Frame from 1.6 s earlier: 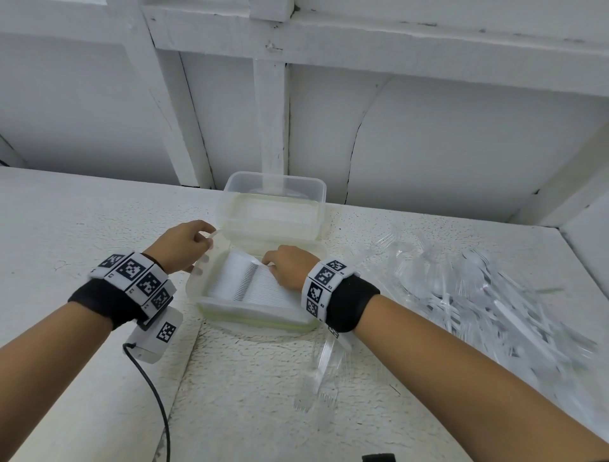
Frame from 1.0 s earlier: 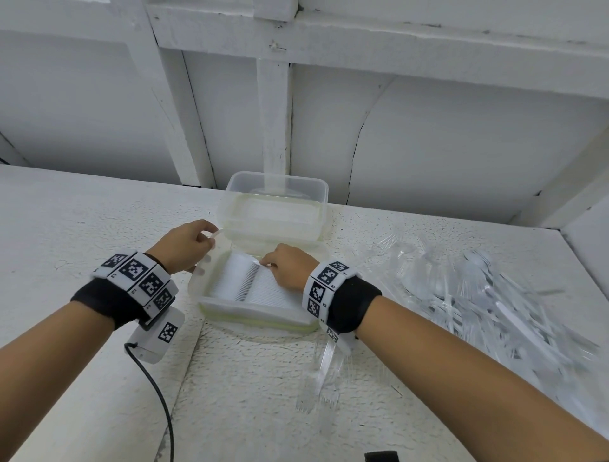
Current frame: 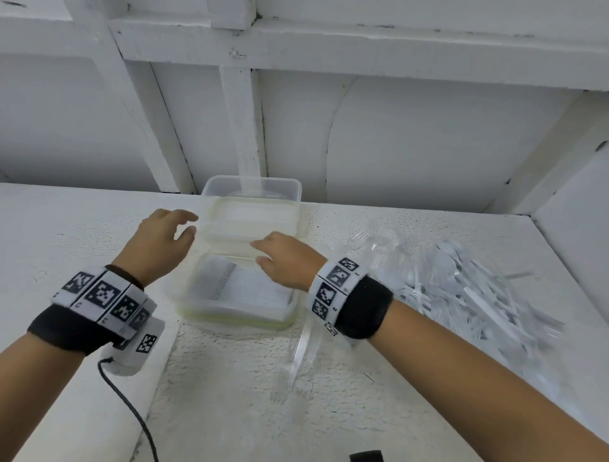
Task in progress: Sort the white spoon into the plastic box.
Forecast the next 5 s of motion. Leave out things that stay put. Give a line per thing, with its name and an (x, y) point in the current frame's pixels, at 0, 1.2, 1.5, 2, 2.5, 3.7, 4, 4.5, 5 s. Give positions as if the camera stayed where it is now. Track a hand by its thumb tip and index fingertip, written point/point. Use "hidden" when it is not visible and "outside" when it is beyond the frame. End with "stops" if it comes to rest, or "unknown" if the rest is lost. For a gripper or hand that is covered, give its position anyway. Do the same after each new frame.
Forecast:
bunch of white plastic spoons: hidden hidden hidden hidden (490, 282) (458, 285) (430, 288) (382, 323) (532, 246)
small bunch of white plastic spoons: hidden hidden hidden hidden hidden hidden (372, 291) (339, 268) (396, 315)
left hand: (194, 227)/(197, 217) (412, 360)/(412, 348) (412, 354)/(399, 349) (410, 317)/(407, 305) (390, 307)/(396, 298) (399, 314)/(392, 320) (368, 271)/(363, 289) (333, 219)/(344, 239) (410, 325)/(391, 308)
right hand: (259, 254)/(253, 244) (479, 373)/(497, 373) (486, 369)/(498, 375) (526, 357)/(478, 354) (486, 298)/(474, 294) (463, 295)/(455, 298) (432, 303)/(431, 314) (393, 332)/(396, 318) (514, 247)/(502, 253)

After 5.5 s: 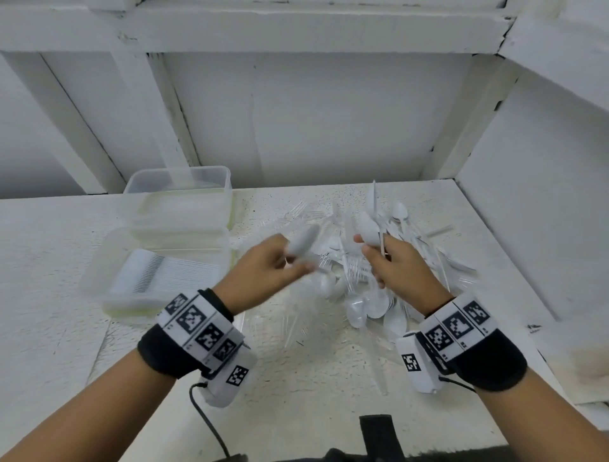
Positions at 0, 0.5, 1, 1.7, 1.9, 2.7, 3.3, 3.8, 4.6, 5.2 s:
bunch of white plastic spoons: (372, 229) (322, 276) (421, 205) (398, 234) (401, 235) (399, 234) (394, 197) (338, 198) (286, 217) (316, 200)
small bunch of white plastic spoons: (301, 243) (239, 225) (331, 249) (348, 264) (357, 287) (352, 299) (312, 215) (269, 216) (253, 225) (275, 247)
left hand: (311, 257)/(303, 263) (259, 209)/(257, 217) (332, 268)/(323, 262) (338, 273)/(339, 270) (342, 284)/(346, 285) (317, 281)/(324, 280) (328, 227)/(323, 231) (259, 203)/(286, 230) (262, 229)/(264, 231) (266, 241)/(280, 252)
right hand: (361, 243)/(351, 232) (340, 280)/(341, 282) (412, 200)/(401, 204) (383, 242)/(382, 242) (386, 243)/(385, 241) (384, 244)/(383, 247) (363, 209)/(365, 216) (316, 214)/(329, 230) (261, 230)/(270, 239) (298, 212)/(303, 221)

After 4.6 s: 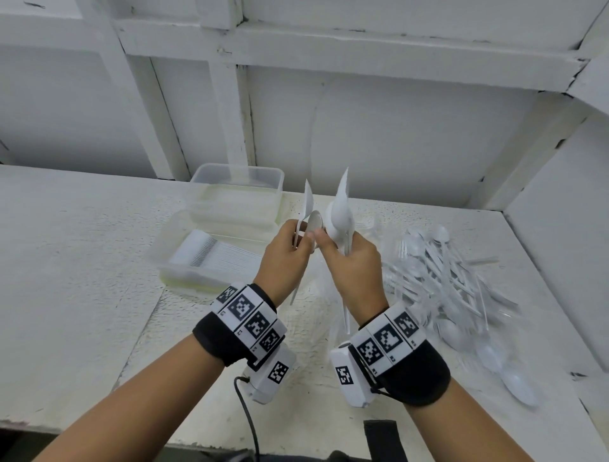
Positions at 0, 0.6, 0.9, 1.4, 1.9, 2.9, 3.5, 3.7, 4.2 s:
bunch of white plastic spoons: (340, 217) (370, 205) (368, 216) (381, 212) (357, 211) (338, 220) (327, 240) (323, 243) (320, 244)
small bunch of white plastic spoons: (306, 221) (323, 244) (328, 257) (328, 247) (335, 250) (320, 246) hidden hidden hidden
left hand: (315, 226)/(315, 228) (316, 238)/(328, 249) (328, 250)/(348, 259) (333, 246)/(347, 253) (339, 248)/(353, 253) (324, 244)/(338, 247) (330, 241)/(344, 247) (324, 244)/(336, 246) (325, 245)/(340, 247)
right hand: (317, 225)/(322, 235) (351, 215)/(355, 223) (349, 224)/(353, 227) (358, 220)/(372, 221) (354, 225)/(345, 222) (348, 230)/(348, 231) (332, 234)/(330, 232) (343, 229)/(334, 227) (329, 229)/(324, 234)

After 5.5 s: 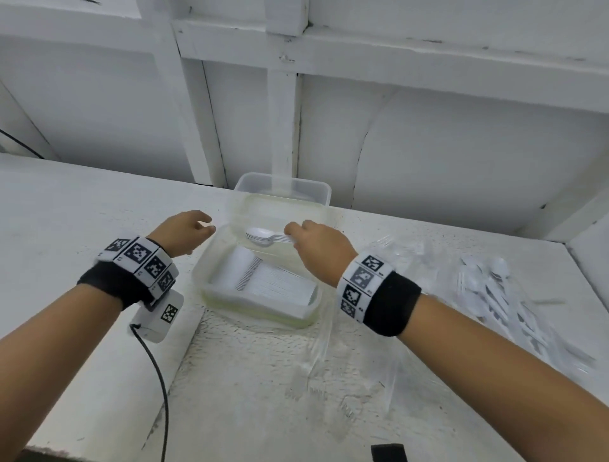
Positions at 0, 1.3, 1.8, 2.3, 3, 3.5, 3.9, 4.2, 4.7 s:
bunch of white plastic spoons: (270, 237) (259, 252) (267, 251) hidden hidden hidden hidden hidden hidden
bunch of white plastic spoons: hidden hidden hidden hidden hidden (475, 378) outside (472, 384) (496, 368)
small bunch of white plastic spoons: hidden hidden hidden hidden hidden hidden (447, 308) (427, 273) (444, 313)
left hand: (214, 227)/(210, 223) (217, 229)/(222, 234) (217, 229)/(220, 234) (341, 249)/(347, 246) (413, 337)/(411, 326) (417, 332)/(415, 325) (436, 305)/(435, 302) (419, 277)/(415, 276) (441, 315)/(436, 320)
right hand: (302, 243)/(290, 231) (282, 253)/(277, 258) (291, 248)/(293, 262) (416, 291)/(402, 284) (499, 432)/(484, 404) (479, 367)/(475, 366) outside (470, 388)/(454, 377) (481, 366)/(481, 365)

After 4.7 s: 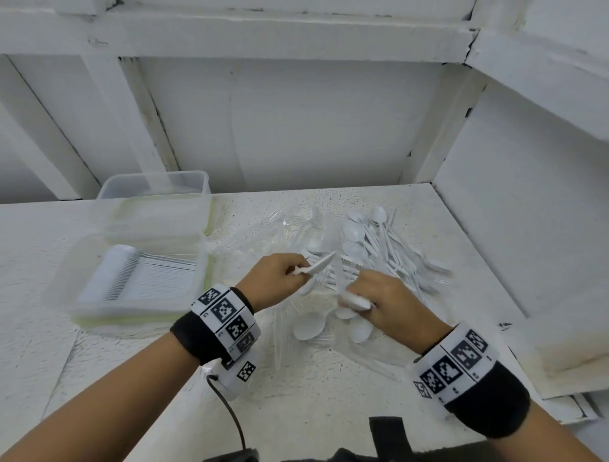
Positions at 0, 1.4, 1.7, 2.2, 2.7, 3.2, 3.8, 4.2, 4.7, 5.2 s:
bunch of white plastic spoons: (354, 300) (371, 286) (418, 253) (411, 244) (398, 248) (403, 254) (302, 253) (301, 239) (282, 241) (279, 236)
small bunch of white plastic spoons: (315, 266) (252, 227) (288, 225) (312, 243) (334, 260) (353, 275) (280, 229) (239, 231) (235, 235) (242, 243)
left hand: (311, 268)/(311, 274) (256, 206)/(272, 227) (313, 234)/(297, 217) (356, 313)/(338, 307) (355, 320)/(338, 315) (340, 294)/(330, 296) (288, 249)/(284, 251) (244, 222)/(257, 248) (227, 229)/(252, 248) (242, 238)/(253, 243)
right hand: (340, 302)/(346, 302) (355, 286)/(350, 282) (403, 237)/(380, 255) (398, 259)/(392, 240) (382, 265)/(380, 246) (388, 270)/(383, 261) (296, 269)/(295, 244) (292, 247)/(287, 240) (260, 248)/(266, 249) (259, 245)/(260, 241)

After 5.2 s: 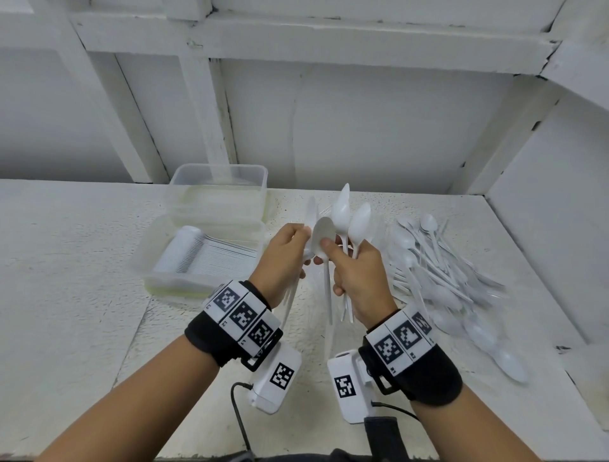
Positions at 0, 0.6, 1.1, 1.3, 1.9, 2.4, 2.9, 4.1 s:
bunch of white plastic spoons: (344, 231) (349, 224) (357, 222) (355, 223) (363, 219) (336, 209) (334, 233) (316, 275)
small bunch of white plastic spoons: (307, 233) (314, 252) (313, 241) (317, 242) (298, 244) (313, 249) (302, 255) hidden
left hand: (308, 229)/(317, 235) (311, 242)/(330, 230) (325, 224)/(344, 234) (325, 228)/(337, 231) (311, 227)/(306, 214) (320, 235)/(334, 232) (306, 209)/(320, 227) (305, 211)/(319, 221)
right hand: (325, 237)/(326, 233) (326, 232)/(336, 230) (333, 233)/(348, 233) (326, 239)/(343, 236) (352, 218)/(354, 224) (324, 230)/(332, 231) (325, 247)/(326, 241) (313, 243)/(301, 242)

